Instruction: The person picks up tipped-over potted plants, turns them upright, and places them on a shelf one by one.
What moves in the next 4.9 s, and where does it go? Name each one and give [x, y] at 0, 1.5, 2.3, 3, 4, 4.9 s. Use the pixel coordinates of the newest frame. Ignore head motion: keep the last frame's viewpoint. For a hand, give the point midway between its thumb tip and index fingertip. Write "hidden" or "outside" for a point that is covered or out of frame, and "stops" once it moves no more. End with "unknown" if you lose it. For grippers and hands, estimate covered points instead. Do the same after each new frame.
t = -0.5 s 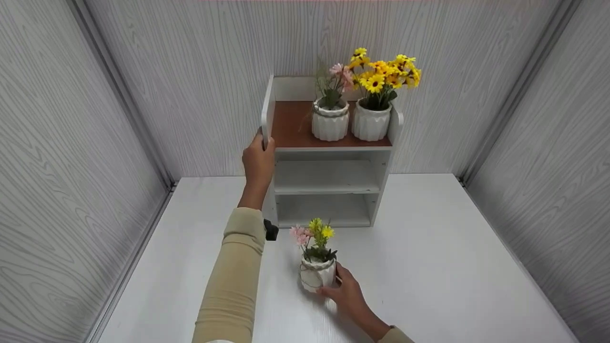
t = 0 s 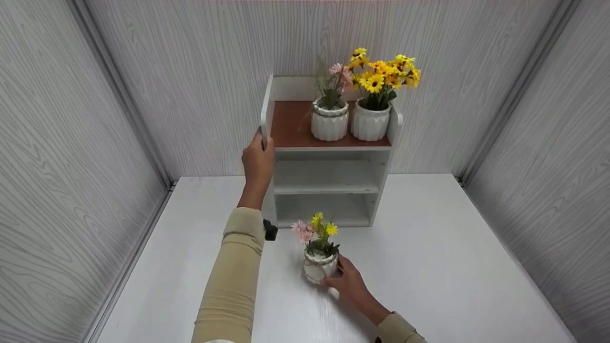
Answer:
white pot with pink and yellow flowers: [320, 260] [321, 260] [321, 260] [321, 260] [323, 257] [315, 186]
right hand: [323, 261] [325, 245] [320, 246] [320, 247] [319, 248] [313, 178]

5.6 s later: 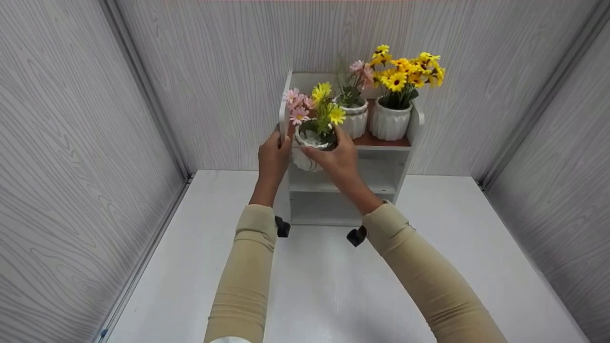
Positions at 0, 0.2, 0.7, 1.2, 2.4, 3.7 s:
white pot with pink and yellow flowers: [314, 142] [313, 135] [311, 123] [310, 122] [306, 112] [305, 107]
right hand: [311, 129] [309, 123] [310, 111] [309, 110] [305, 101] [309, 111]

